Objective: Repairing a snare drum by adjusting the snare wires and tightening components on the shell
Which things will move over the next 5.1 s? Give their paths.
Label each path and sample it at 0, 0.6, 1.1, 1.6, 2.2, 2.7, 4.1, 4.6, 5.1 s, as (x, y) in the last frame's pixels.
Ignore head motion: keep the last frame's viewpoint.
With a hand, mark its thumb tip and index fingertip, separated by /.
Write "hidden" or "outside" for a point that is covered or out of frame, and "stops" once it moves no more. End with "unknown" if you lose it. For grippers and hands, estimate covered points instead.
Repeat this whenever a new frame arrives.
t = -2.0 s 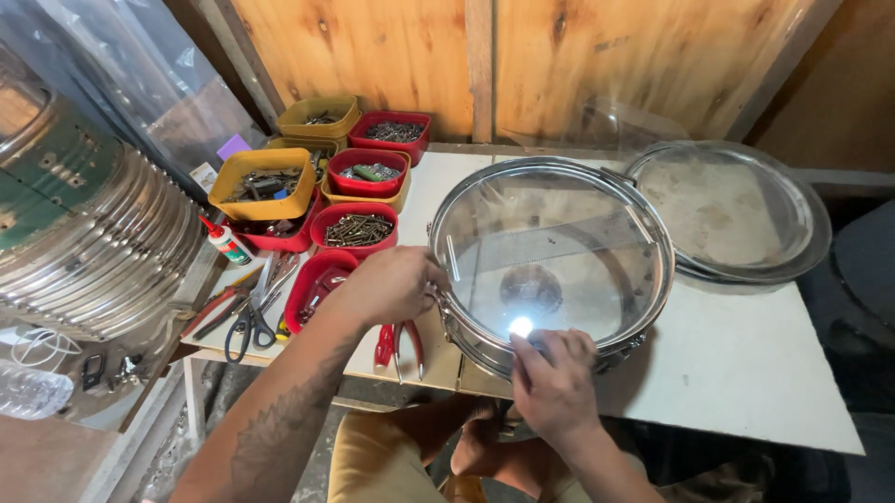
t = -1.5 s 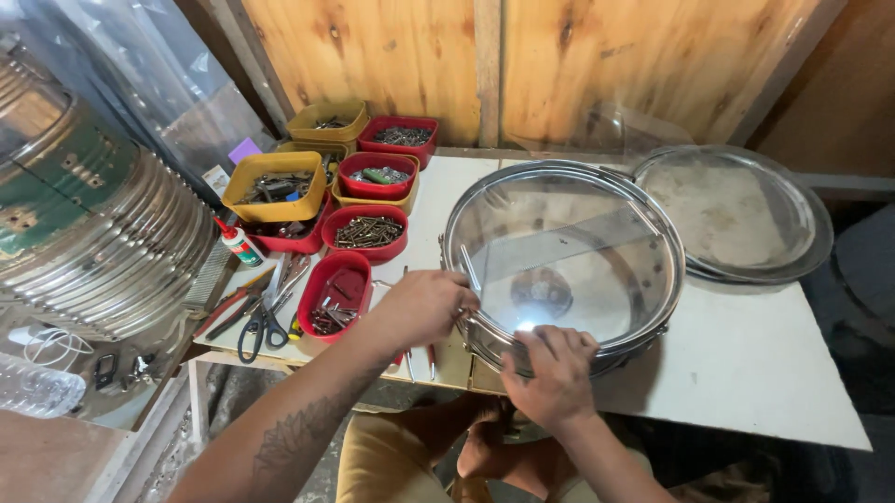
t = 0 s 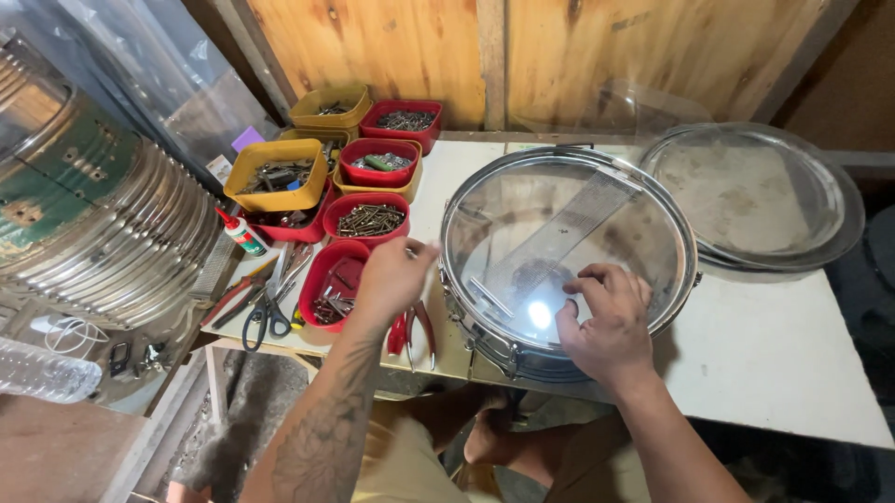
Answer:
L-shaped metal drum wrench: (424, 256) (406, 272) (420, 257) (422, 271) (427, 294) (444, 254) hidden (402, 277) (512, 231)
left hand: (445, 252)/(434, 261) (344, 228)/(363, 241) (375, 197)/(388, 206) (505, 224)/(510, 242) (406, 335)/(389, 318) (465, 201)/(467, 218) (535, 323)/(520, 315) (365, 282)/(349, 275) (521, 236)/(518, 248)
right hand: (572, 305)/(570, 293) (572, 307)/(569, 297) (546, 320)/(555, 323) (519, 347)/(563, 358) (522, 346)/(561, 359) (523, 343)/(559, 360) (528, 348)/(568, 357) stops

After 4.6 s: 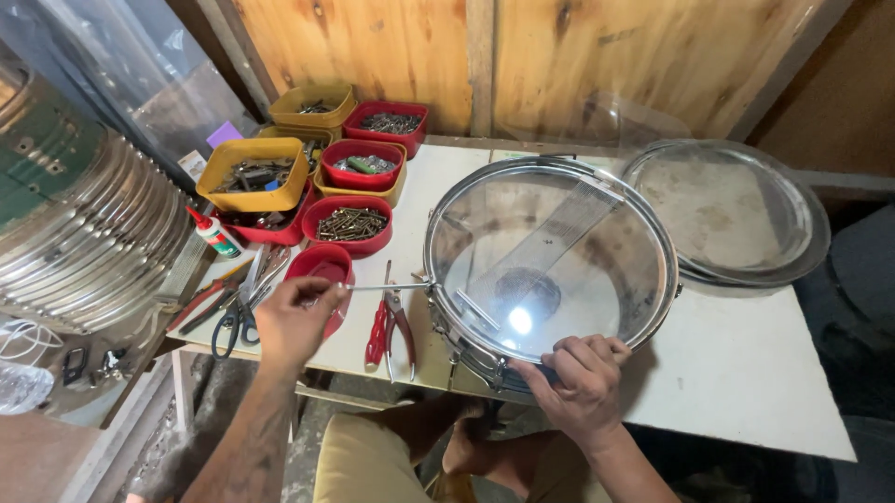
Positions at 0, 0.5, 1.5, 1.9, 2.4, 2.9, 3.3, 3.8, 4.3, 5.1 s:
chrome snare drum with clear head: (551, 265) (549, 266) (549, 266) (549, 265) (547, 271) (538, 269) (519, 268) (520, 268) (521, 264) (532, 258)
L-shaped metal drum wrench: (383, 286) (496, 241) (385, 281) (399, 277) (413, 289) (384, 264) (380, 284) (405, 274) (376, 294) (402, 267)
left hand: (344, 291)/(327, 284) (505, 247)/(501, 259) (351, 272)/(346, 274) (363, 249)/(380, 255) (417, 295)/(427, 262) (397, 273)/(398, 264) (396, 296)/(393, 294) (418, 289)/(400, 288) (306, 238)/(335, 255) (406, 200)/(404, 221)
right hand: (512, 360)/(548, 372) (512, 359)/(551, 372) (514, 361)/(552, 375) (514, 361)/(550, 372) (515, 367)/(547, 371) (520, 360)/(528, 360) (598, 277)/(607, 313) (506, 306)/(524, 325) (562, 285)/(573, 303) (458, 368)/(472, 336)

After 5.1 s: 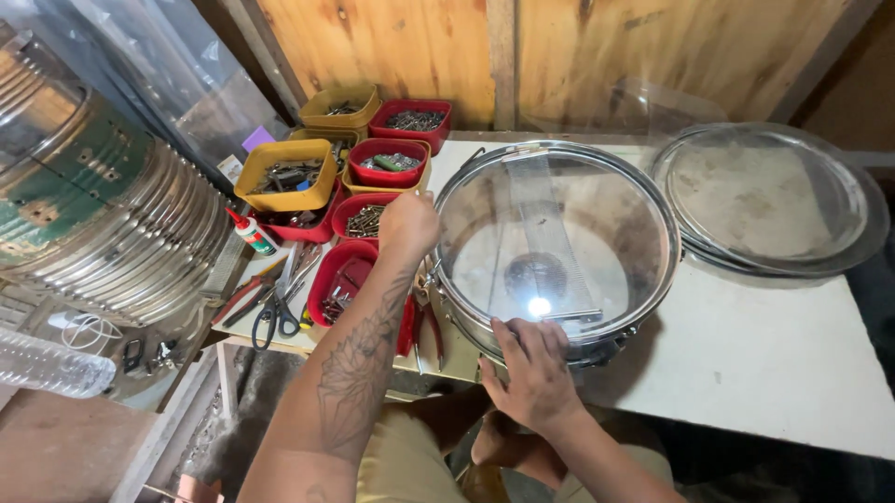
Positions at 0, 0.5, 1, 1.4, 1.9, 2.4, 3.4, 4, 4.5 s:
L-shaped metal drum wrench: (427, 260) (443, 273) (398, 289) (440, 252) (437, 305) (416, 251) (402, 294) (505, 234) (437, 314)
left hand: (430, 194)/(428, 215) (542, 290)/(530, 263) (362, 302)/(355, 289) (444, 204)/(451, 204) (444, 352)/(442, 335) (398, 220)/(392, 210) (365, 309)/(356, 300) (516, 242)/(521, 231) (433, 361)/(426, 349)
right hand: (482, 357)/(495, 326) (509, 333)/(515, 341) (490, 334)/(500, 323) (495, 333)/(501, 324) (501, 334)/(504, 324) stops

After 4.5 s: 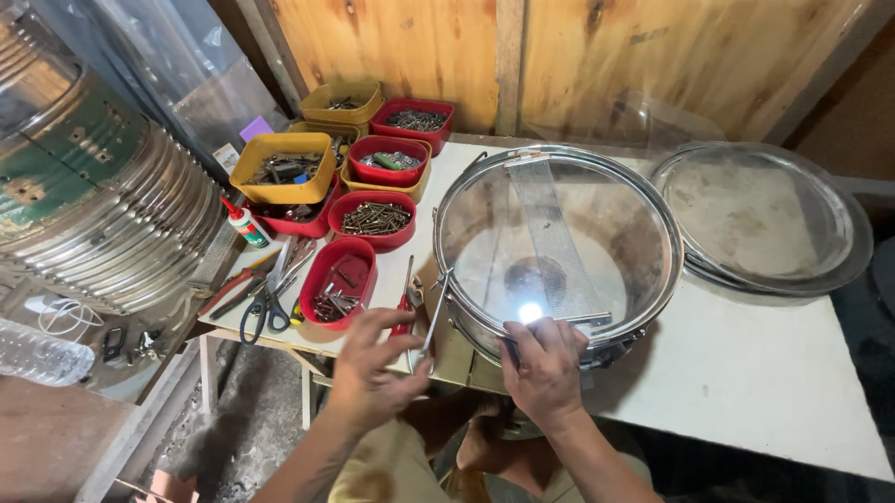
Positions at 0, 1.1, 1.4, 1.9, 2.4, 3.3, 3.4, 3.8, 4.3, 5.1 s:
chrome snare drum with clear head: (558, 253) (557, 250) (557, 252) (557, 253) (565, 248) (577, 248) (582, 247) (581, 246) (580, 247) (579, 258)
L-shaped metal drum wrench: (436, 313) (447, 284) (450, 276) (444, 267) (433, 275) (418, 261) (431, 259) (453, 248) (456, 248) (468, 277)
left hand: (430, 360)/(423, 348) (514, 241)/(520, 264) (521, 237)/(523, 257) (532, 239)/(532, 252) (430, 292)/(455, 272) (431, 273)/(429, 263) (446, 271)/(443, 260) (460, 256)/(452, 254) (469, 256)/(451, 257) (477, 291)/(483, 246)
right hand: (499, 339)/(506, 327) (502, 338)/(508, 328) (499, 339)/(505, 328) (503, 342)/(509, 331) (508, 335)/(512, 325) (614, 313)/(627, 334) (631, 305)/(640, 326) (537, 328)/(551, 324) (492, 338)/(511, 307) (508, 361)/(523, 326)

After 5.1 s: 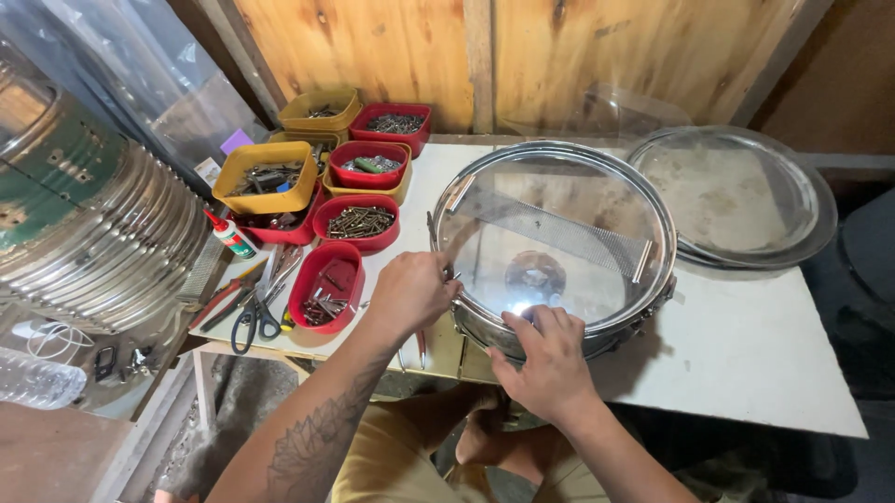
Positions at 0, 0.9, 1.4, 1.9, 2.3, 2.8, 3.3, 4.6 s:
L-shaped metal drum wrench: (449, 272) (444, 287) (413, 287) (454, 273) (460, 279) (423, 307) (432, 248) (468, 204)
left hand: (458, 286)/(462, 242) (367, 289)/(380, 275) (375, 234)/(365, 229) (474, 197)/(484, 210) (565, 283)/(542, 294) (393, 343)/(388, 312) (421, 217)/(418, 208) (471, 211)/(474, 211)
right hand: (492, 351)/(505, 317) (553, 283)/(541, 254) (511, 333)/(513, 316) (505, 333)/(512, 319) (516, 333)/(529, 343) (512, 329)/(517, 320) stops

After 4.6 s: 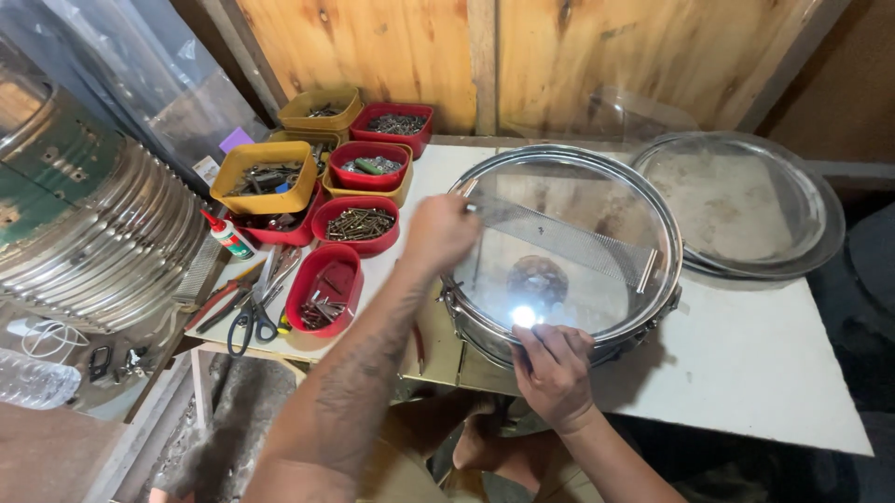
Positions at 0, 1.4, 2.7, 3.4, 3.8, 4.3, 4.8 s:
L-shaped metal drum wrench: (468, 210) (491, 223) (434, 254) (526, 290) (526, 301) (461, 249) (429, 289)
left hand: (471, 217)/(474, 217) (502, 231)/(495, 241) (428, 218)/(423, 211) (500, 293)/(545, 293) (517, 308)/(545, 311) (438, 261)/(467, 259) (424, 299)/(448, 281)

